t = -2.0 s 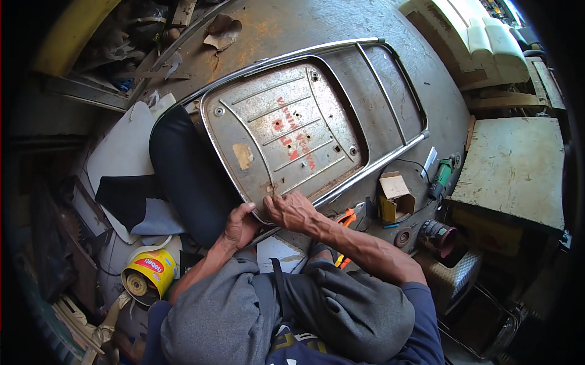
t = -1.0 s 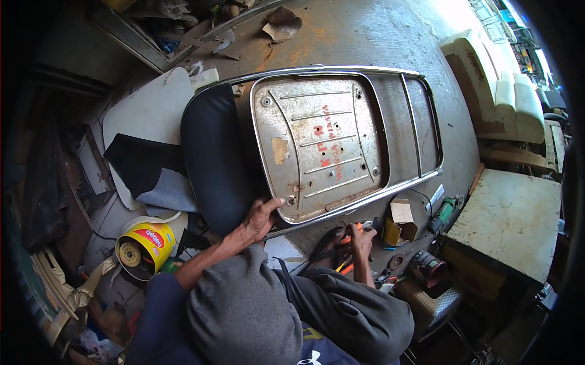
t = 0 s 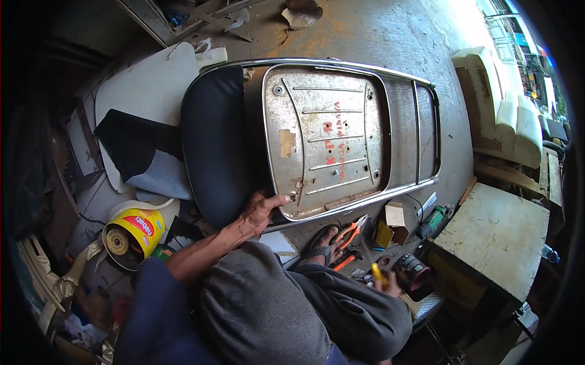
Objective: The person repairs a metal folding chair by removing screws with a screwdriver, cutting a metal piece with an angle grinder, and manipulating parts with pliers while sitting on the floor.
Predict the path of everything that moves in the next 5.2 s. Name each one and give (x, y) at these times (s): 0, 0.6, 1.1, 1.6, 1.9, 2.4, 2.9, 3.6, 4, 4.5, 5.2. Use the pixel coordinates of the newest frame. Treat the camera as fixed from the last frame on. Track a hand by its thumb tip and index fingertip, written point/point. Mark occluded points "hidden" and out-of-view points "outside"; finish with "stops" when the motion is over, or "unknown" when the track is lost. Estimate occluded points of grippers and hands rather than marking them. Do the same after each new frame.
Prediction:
yellow-handled screwdriver: (377, 271) (332, 227) (329, 226) (330, 222) (330, 226) (326, 225) (322, 222) (328, 224) (313, 203) (280, 198) (315, 200)
left hand: (289, 199)/(294, 187) (290, 196)/(298, 189) (291, 197)/(298, 187) (292, 197)/(299, 188) (294, 197)/(301, 188) (294, 197)/(299, 187) (291, 196)/(297, 188) (288, 195)/(296, 188) (281, 192)/(290, 185) (265, 190)/(276, 182) (267, 186)/(276, 178)
right hand: (375, 282)/(381, 274) (348, 246)/(344, 228) (345, 248)/(342, 227) (347, 250)/(343, 225) (341, 247)/(346, 221) (334, 242)/(347, 237) (329, 246)/(336, 227) (335, 247)/(340, 229) (309, 209)/(321, 205) (282, 204)/(289, 198) (312, 204)/(323, 200)

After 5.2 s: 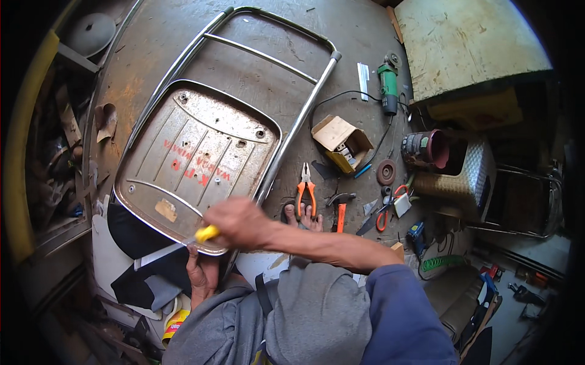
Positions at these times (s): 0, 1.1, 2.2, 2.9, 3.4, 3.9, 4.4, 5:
metal folding chair: (201, 160) (182, 147) (182, 154) (189, 156) (186, 162) stops
yellow-handled screwdriver: (203, 235) (372, 213) stops
left hand: (192, 247)/(201, 229) (122, 234)/(127, 218) (194, 238)/(197, 221) (210, 234)/(211, 218) (202, 231)/(212, 217) (201, 232)/(209, 216) stops
right hand: (216, 232)/(217, 222) (336, 156)/(341, 142) (221, 103)/(217, 97) (192, 78)/(188, 76) (207, 148)/(210, 144) (222, 220)/(221, 214) (217, 219)/(214, 211) (223, 219)/(214, 215)

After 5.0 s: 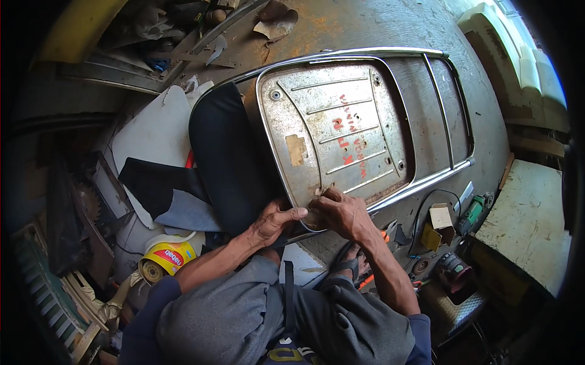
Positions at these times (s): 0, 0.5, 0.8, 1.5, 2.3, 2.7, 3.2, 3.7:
orange-handled claw hammer: (367, 282) (367, 282) (367, 282) (366, 246) (400, 249) (394, 260) stops
left hand: (305, 213)/(312, 197) (299, 210)/(306, 196) (296, 208)/(303, 193) stops
right hand: (321, 214)/(315, 204) (318, 216)/(318, 201) (337, 217)/(341, 204) (360, 258)/(369, 243) (397, 253)/(397, 249) (398, 178)/(408, 170) (375, 185)/(378, 178) (322, 217)/(315, 199)

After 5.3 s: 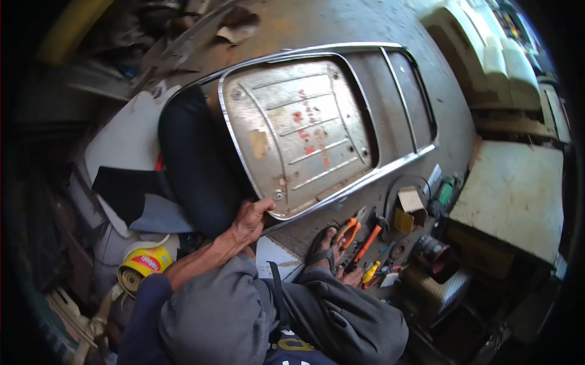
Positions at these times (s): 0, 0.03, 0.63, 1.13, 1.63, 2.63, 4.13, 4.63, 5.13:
metal folding chair: (297, 130) (294, 131) (297, 128) (298, 131) (301, 131) (297, 130) (304, 137) (305, 142) (303, 147)
yellow-handled screwdriver: (371, 272) (371, 272) (389, 266) (215, 229) (165, 204) (135, 173) (213, 91) (260, 148) (272, 139)
left hand: (269, 206)/(275, 194) (267, 205)/(273, 195) (260, 204)/(266, 194) (277, 206)/(282, 193) (281, 207)/(286, 196) (276, 202)/(284, 192) (278, 199)/(284, 202) (277, 200)/(280, 204) (273, 213)/(274, 213)
right hand: (336, 265)/(352, 261) (337, 268)/(352, 264) (371, 270)/(382, 265) (345, 241)/(342, 220) (329, 233)/(325, 214) (308, 224)/(321, 224) (310, 227)/(311, 227) (298, 261)/(299, 232) (309, 230)/(297, 232)

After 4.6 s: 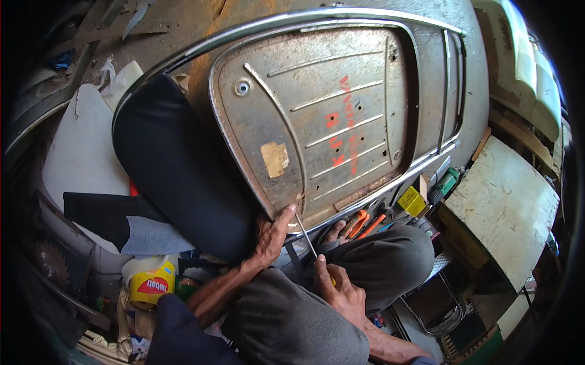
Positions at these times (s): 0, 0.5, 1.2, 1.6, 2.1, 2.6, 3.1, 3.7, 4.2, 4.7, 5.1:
metal folding chair: (324, 128) (317, 129) (318, 116) (323, 126) (320, 117) (325, 117) (306, 101) (296, 90) (292, 76) (336, 107) (348, 115)
yellow-handled screwdriver: (324, 267) (324, 261) (326, 261) (315, 263) (327, 266) (374, 261) (282, 206) (251, 207) (321, 209) (387, 237) (386, 239)
left hand: (291, 207)/(290, 203) (284, 216)/(282, 210) (293, 199)/(291, 196) (282, 198)/(285, 198) (288, 199)/(290, 191) (287, 202)/(289, 190) (262, 193)/(283, 181) (253, 190)/(276, 183) (234, 201)/(236, 188) (352, 209)/(335, 195) (376, 240)/(374, 229)
right hand: (320, 288)/(321, 259) (336, 265)/(319, 257) (327, 288)/(325, 258) (316, 276)/(318, 257) (336, 274)/(334, 255) (378, 280)/(381, 259) (290, 211)/(290, 199) (255, 207)/(258, 198) (310, 217)/(314, 203) (380, 235)/(383, 236) (360, 236)/(360, 234)

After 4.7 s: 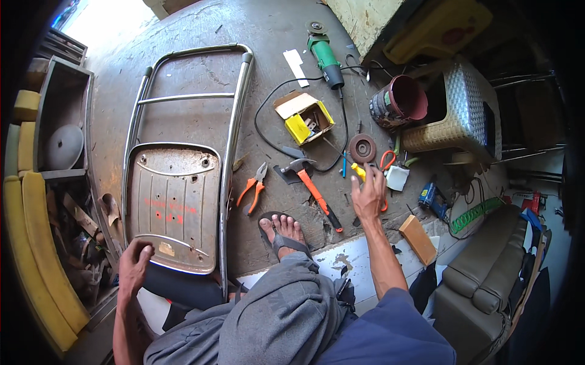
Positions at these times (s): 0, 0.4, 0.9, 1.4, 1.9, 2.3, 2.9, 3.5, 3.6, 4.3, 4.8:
orange-handled pliers: (255, 184) (255, 184) (255, 186) (274, 196) (271, 200) (273, 200) (275, 200) (272, 201) (272, 201) (229, 179) (232, 174)
green angle grinder: (324, 56) (324, 56) (324, 56) (324, 56) (324, 56) (324, 56) (324, 56) (324, 56) (324, 56) (319, 52) (338, 70)
small metal screw: hidden hidden (242, 184) (244, 174) (256, 172) (256, 174) (258, 175) (255, 175) (256, 175) (222, 151) (232, 144)
left hand: (149, 250)/(151, 249) (265, 218)/(261, 212) (240, 184)/(242, 181) (241, 177)/(242, 172) (252, 179)/(252, 175) (252, 180)/(253, 174) (250, 181)/(254, 176) (252, 182)/(252, 177) (253, 182)/(253, 177) (234, 185)/(242, 183) (251, 182)/(247, 183)
right hand: (353, 177)/(360, 172) (330, 205)/(332, 203) (255, 201)/(270, 196) (275, 216)/(267, 203) (277, 220)/(274, 210) (277, 220)/(276, 210) (279, 218)/(278, 209) (277, 220)/(276, 206) (278, 219)/(277, 206) (322, 78)/(336, 69) (327, 84)/(335, 75)

